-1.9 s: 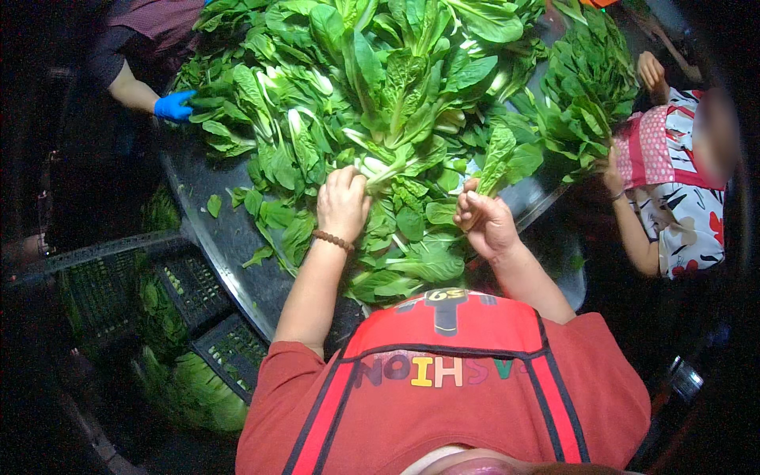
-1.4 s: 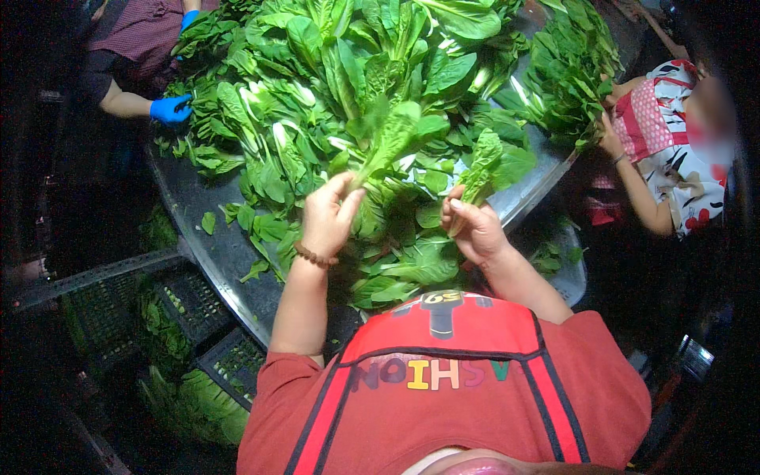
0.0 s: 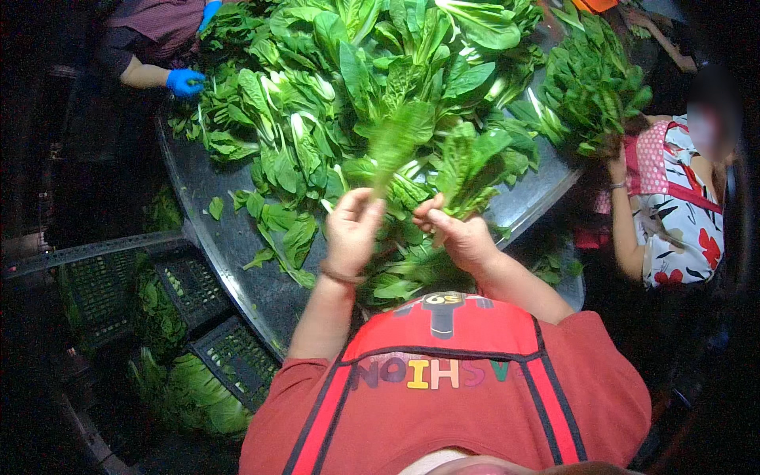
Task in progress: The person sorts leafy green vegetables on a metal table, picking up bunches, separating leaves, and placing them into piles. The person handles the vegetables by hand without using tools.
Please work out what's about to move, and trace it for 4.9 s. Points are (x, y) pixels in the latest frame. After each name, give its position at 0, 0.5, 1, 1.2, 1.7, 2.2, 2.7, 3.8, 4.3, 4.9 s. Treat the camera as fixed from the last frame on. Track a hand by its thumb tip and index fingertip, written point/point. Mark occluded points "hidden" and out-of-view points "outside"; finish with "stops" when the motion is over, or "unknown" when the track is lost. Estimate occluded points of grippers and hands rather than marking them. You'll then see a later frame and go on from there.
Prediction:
bunch of leafy greens: (470, 169) (505, 160) (523, 149) (500, 170) (477, 172) (466, 168) (453, 175) (493, 190) (505, 181) (553, 163)
handful of bok choy stalks: hidden (344, 115) (322, 158) (374, 170) (408, 157) (391, 153) (406, 167) (442, 181) (399, 163) (392, 176)
left hand: (378, 203)/(374, 191) (377, 180)/(383, 165) (358, 194)/(355, 185) (400, 203)/(405, 196) (421, 204)/(428, 195) (410, 201)/(412, 194) (422, 211)/(422, 201) (439, 234)/(436, 214) (436, 213)/(436, 199) (401, 218)/(399, 205)
right hand: (435, 211)/(427, 207) (483, 190)/(475, 181) (509, 163)/(495, 162) (473, 185)/(465, 181) (443, 203)/(436, 199) (441, 197)/(434, 191) (429, 217)/(425, 208) (451, 231)/(450, 212) (479, 196)/(461, 192) (514, 175)/(506, 167)

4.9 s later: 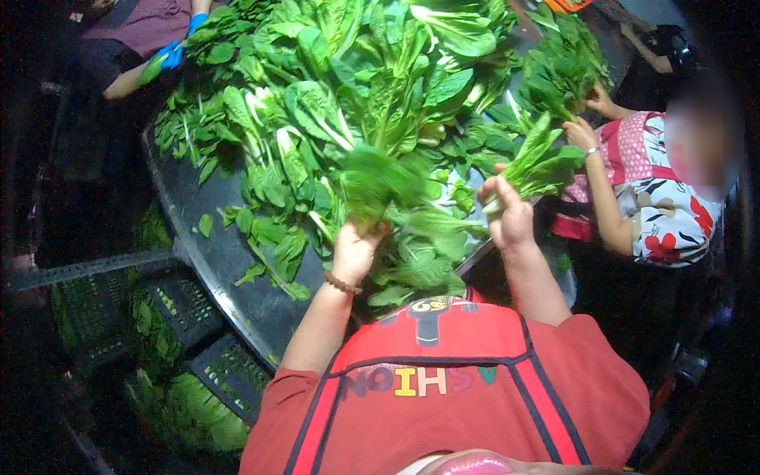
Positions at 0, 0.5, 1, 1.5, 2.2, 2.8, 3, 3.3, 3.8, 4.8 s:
bunch of leafy greens: (534, 166) (495, 174) (488, 159) (456, 172) (500, 143) (444, 172) (457, 175) (474, 151) (472, 161) (464, 166)
left hand: (388, 229)/(386, 215) (450, 231)/(450, 187) (363, 169)/(362, 166) (412, 224)/(404, 227) (354, 161)/(337, 165) (393, 229)/(395, 218) (414, 235)/(406, 206) (363, 195)/(369, 179) (320, 202)/(325, 196) (374, 207)/(388, 198)
right hand: (496, 180)/(489, 173) (464, 204)/(450, 198) (472, 185)/(454, 185) (416, 213)/(411, 194) (484, 177)/(474, 175) (408, 215)/(408, 199) (415, 217)/(409, 204) (456, 188)/(445, 183) (454, 197)/(444, 193) (438, 200)/(435, 195)

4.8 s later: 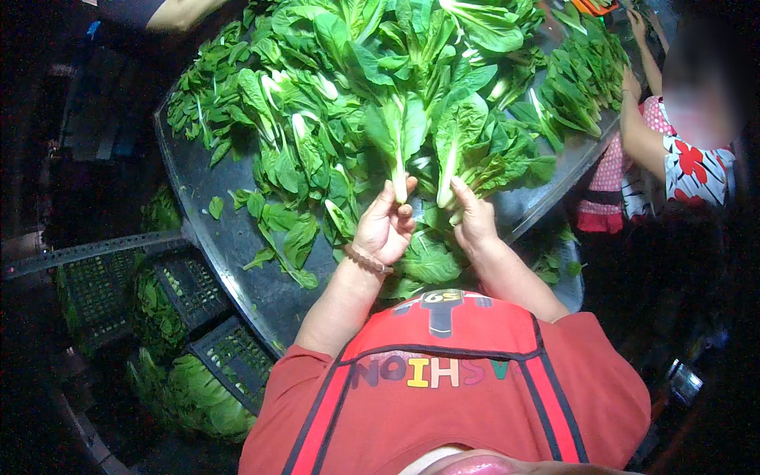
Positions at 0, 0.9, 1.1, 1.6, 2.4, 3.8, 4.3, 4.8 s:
bunch of leafy greens: (481, 148) (556, 104) (566, 106) (550, 141) (503, 131) (576, 76) (582, 81) (582, 81)
left hand: (387, 187)/(402, 179) (423, 186)/(412, 163) (422, 138)/(404, 121) (418, 143)/(405, 122) (430, 184)/(426, 171) (431, 204)/(428, 179) (419, 256)/(418, 234) (393, 207)/(398, 191)
right hand: (454, 183)/(451, 179) (555, 164)/(534, 151) (558, 164)/(536, 151) (532, 176)/(516, 164) (448, 175)/(448, 167) (573, 99)/(592, 78) (512, 168)/(511, 144) (440, 195)/(433, 181)

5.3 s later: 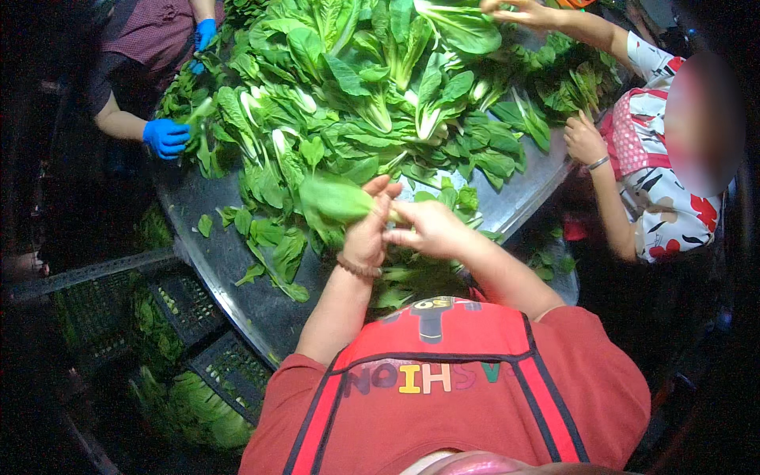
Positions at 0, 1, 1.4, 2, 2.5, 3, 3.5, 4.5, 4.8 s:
bunch of bok choy: (342, 199) (342, 184) (277, 184) (329, 193) (326, 189) (261, 207) (284, 198) (326, 186) (324, 181)
left hand: (377, 196)/(378, 180) (369, 214)/(387, 199) (307, 203)/(312, 182) (361, 203)/(363, 188) (353, 218)/(366, 193) (284, 222)/(291, 195) (303, 230)/(319, 195) (359, 204)/(372, 189) (359, 200)/(357, 187)
right hand: (396, 221)/(396, 208) (384, 220)/(389, 223) (388, 144)/(398, 139) (396, 199)/(398, 178) (383, 225)/(379, 210) (408, 167)/(406, 155) (426, 218)/(427, 210) (406, 212)/(412, 210) (402, 212)/(399, 189)

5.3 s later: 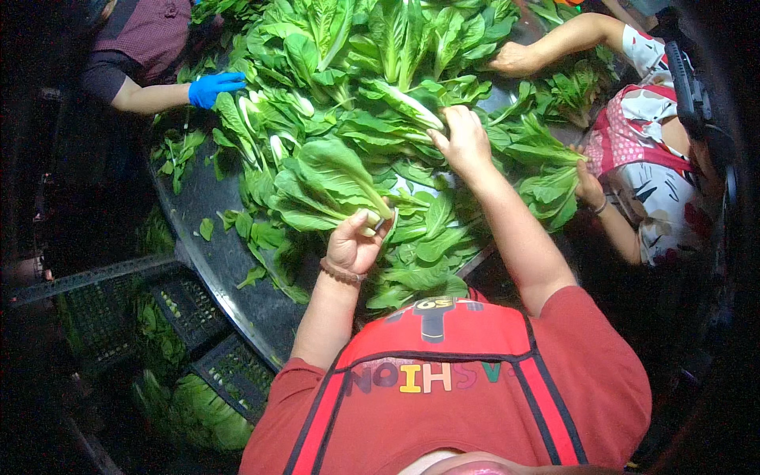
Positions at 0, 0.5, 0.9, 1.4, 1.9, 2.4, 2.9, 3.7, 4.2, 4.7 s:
bunch of bok choy: (330, 188) (318, 199) (325, 193) (321, 189) (319, 188) (299, 196) (316, 175) (327, 176) (307, 173) (304, 190)
left hand: (361, 216)/(370, 195) (349, 220)/(355, 193) (362, 214)/(372, 196) (341, 216)/(359, 194) (337, 221)/(355, 194) (324, 218)/(340, 196) (327, 210)/(344, 181) (351, 201)/(355, 187) (335, 204)/(346, 188) (343, 219)/(354, 205)
right hand: (434, 129)/(441, 119) (424, 172)/(420, 176) (400, 223)/(384, 204) (423, 142)/(427, 136) (431, 135)/(437, 124) (404, 173)/(404, 165) (418, 155)/(423, 135) (377, 196)/(388, 186) (362, 216)/(364, 177) (359, 229)/(363, 217)

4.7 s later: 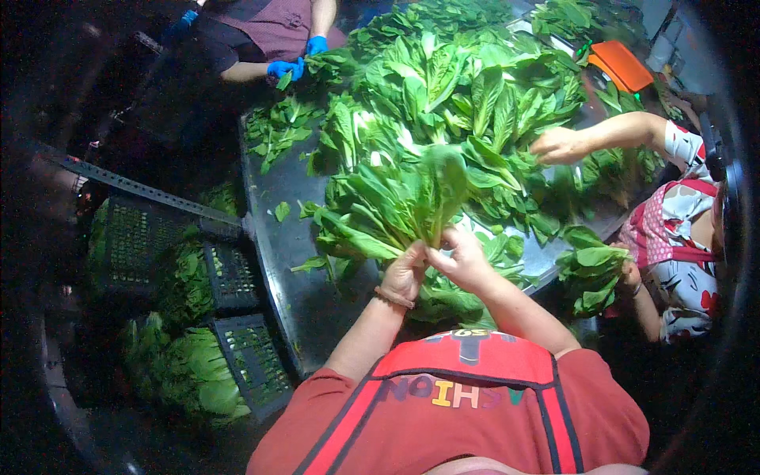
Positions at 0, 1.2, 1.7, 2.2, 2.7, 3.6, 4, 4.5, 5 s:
bunch of bok choy: (394, 208) (476, 226) (680, 161) (634, 148) (622, 145) (615, 148) stops
pile of loose green leaves: (466, 286) (466, 286) (466, 286) (466, 286) (466, 286) (432, 284) (444, 289) (429, 294) (435, 282)
left hand: (418, 242)/(429, 234) (451, 235)/(460, 229) (468, 249)/(449, 196) (465, 248)/(451, 207) (449, 251)/(447, 223) (386, 268)/(377, 252) (370, 276)/(365, 262) (378, 277)/(362, 266) (364, 257)/(349, 251)
right hand: (430, 253)/(436, 245) (469, 242)/(449, 228) (650, 171)/(642, 161) (637, 148)/(657, 133) (626, 147)/(642, 140) (479, 254)/(482, 247) (521, 251)/(525, 238) (462, 313)/(474, 267) (495, 276)/(495, 243)

